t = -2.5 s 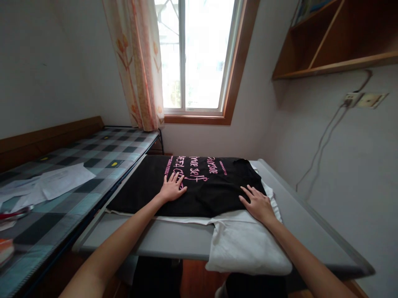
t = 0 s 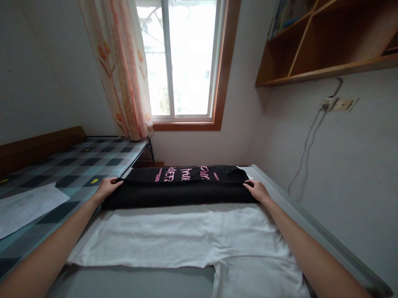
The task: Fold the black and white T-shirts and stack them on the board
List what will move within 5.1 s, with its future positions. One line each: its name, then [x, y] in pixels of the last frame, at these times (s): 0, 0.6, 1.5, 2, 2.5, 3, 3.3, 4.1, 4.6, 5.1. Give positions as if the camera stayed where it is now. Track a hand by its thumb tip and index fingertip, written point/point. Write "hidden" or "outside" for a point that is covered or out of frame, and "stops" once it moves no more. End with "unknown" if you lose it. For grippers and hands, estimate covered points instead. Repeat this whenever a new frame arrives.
black T-shirt with pink lettering: [183, 187] [184, 187] [187, 186] [188, 187] [187, 186] [187, 186] [187, 187] [189, 197] stops
white T-shirt: [190, 236] [190, 236] [190, 236] [190, 236] [190, 236] [190, 236] [190, 236] [191, 255] stops
left hand: [125, 181]/[122, 182] [127, 179]/[126, 180] [157, 187]/[157, 180] [137, 182]/[135, 179] [131, 182]/[128, 177] [148, 191]/[148, 180] [146, 195]/[146, 183] [141, 200]/[139, 193] [138, 194]/[128, 198] [172, 186]/[172, 181]
right hand: [243, 181]/[243, 183] [243, 182]/[243, 184] [242, 184]/[241, 182] [228, 188]/[228, 181] [229, 188]/[228, 181] [225, 191]/[225, 181] [226, 193]/[226, 184] [233, 211]/[232, 198] [233, 211]/[232, 198] [215, 185]/[215, 179]

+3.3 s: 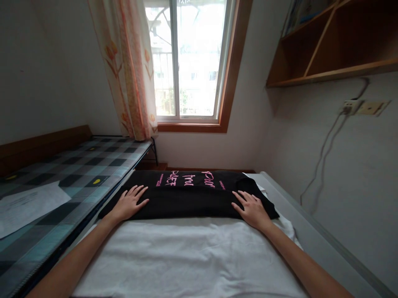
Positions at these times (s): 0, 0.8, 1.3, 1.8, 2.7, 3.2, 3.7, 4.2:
black T-shirt with pink lettering: [190, 195] [192, 206] [191, 207] [190, 209] [186, 210] stops
white T-shirt: [192, 248] [192, 271] [191, 273] [189, 270] [186, 262] stops
left hand: [146, 200]/[147, 188] [140, 207]/[139, 199] [137, 200]/[127, 203] [174, 193]/[174, 187] [181, 198]/[184, 189] stops
right hand: [233, 203]/[232, 193] [240, 225]/[239, 209] [240, 225]/[239, 209] [221, 194]/[221, 187] [220, 167]/[226, 169] unknown

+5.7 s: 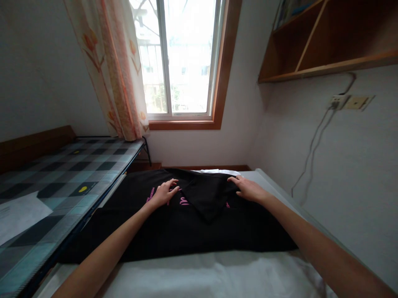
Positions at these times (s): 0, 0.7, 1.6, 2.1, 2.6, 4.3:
left hand: [179, 187]/[179, 181] [199, 169]/[199, 164] [197, 170]/[199, 164] [197, 167]/[199, 163] [198, 167]/[200, 166] [120, 177]/[122, 176]
right hand: [238, 191]/[228, 181] [236, 172]/[238, 168] [235, 172]/[233, 169] [237, 168]/[235, 166] [237, 171]/[236, 170] [245, 171]/[241, 169]

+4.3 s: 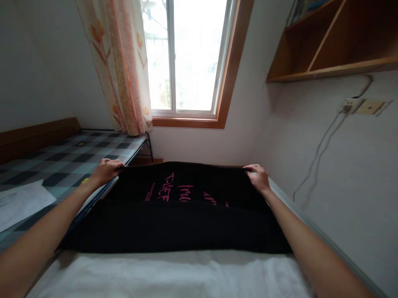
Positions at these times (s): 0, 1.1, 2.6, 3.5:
black T-shirt with pink lettering: [182, 211] [188, 216] [185, 220] [186, 216]
left hand: [121, 171]/[123, 170] [120, 212]/[129, 204] [162, 202]/[163, 196] [181, 205]/[181, 192]
right hand: [246, 172]/[243, 170] [283, 195]/[278, 188] [228, 190]/[227, 189] [228, 191]/[233, 185]

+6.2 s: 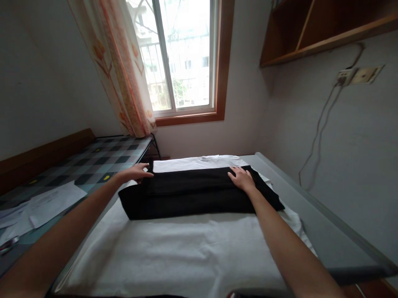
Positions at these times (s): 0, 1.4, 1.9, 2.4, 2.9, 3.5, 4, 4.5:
black T-shirt with pink lettering: [196, 192] [211, 191] [209, 191] [211, 191] [211, 192] [195, 191] stops
right hand: [229, 173]/[230, 168] [222, 172]/[223, 166] [213, 180]/[215, 172] [249, 173]/[257, 175] [249, 178]/[258, 180] [210, 166]/[212, 163] [209, 165]/[208, 164] [206, 169]/[209, 168]

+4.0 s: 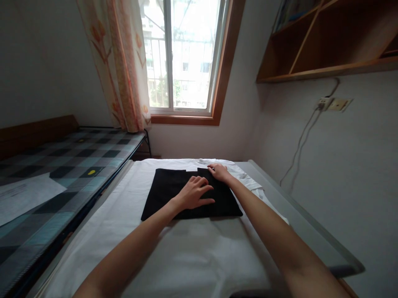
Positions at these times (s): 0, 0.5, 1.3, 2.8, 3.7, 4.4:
black T-shirt with pink lettering: [192, 195] [191, 193] [187, 194] [189, 192] [212, 191] [202, 195]
left hand: [215, 202]/[213, 189] [215, 215]/[218, 211] [204, 200]/[198, 199] [199, 211]/[204, 210] [204, 188]/[202, 180] [193, 170]/[194, 173]
right hand: [208, 168]/[207, 167] [205, 171]/[206, 170] [196, 170]/[197, 167] [215, 179]/[219, 184] [232, 176]/[235, 172] [214, 171]/[210, 172]

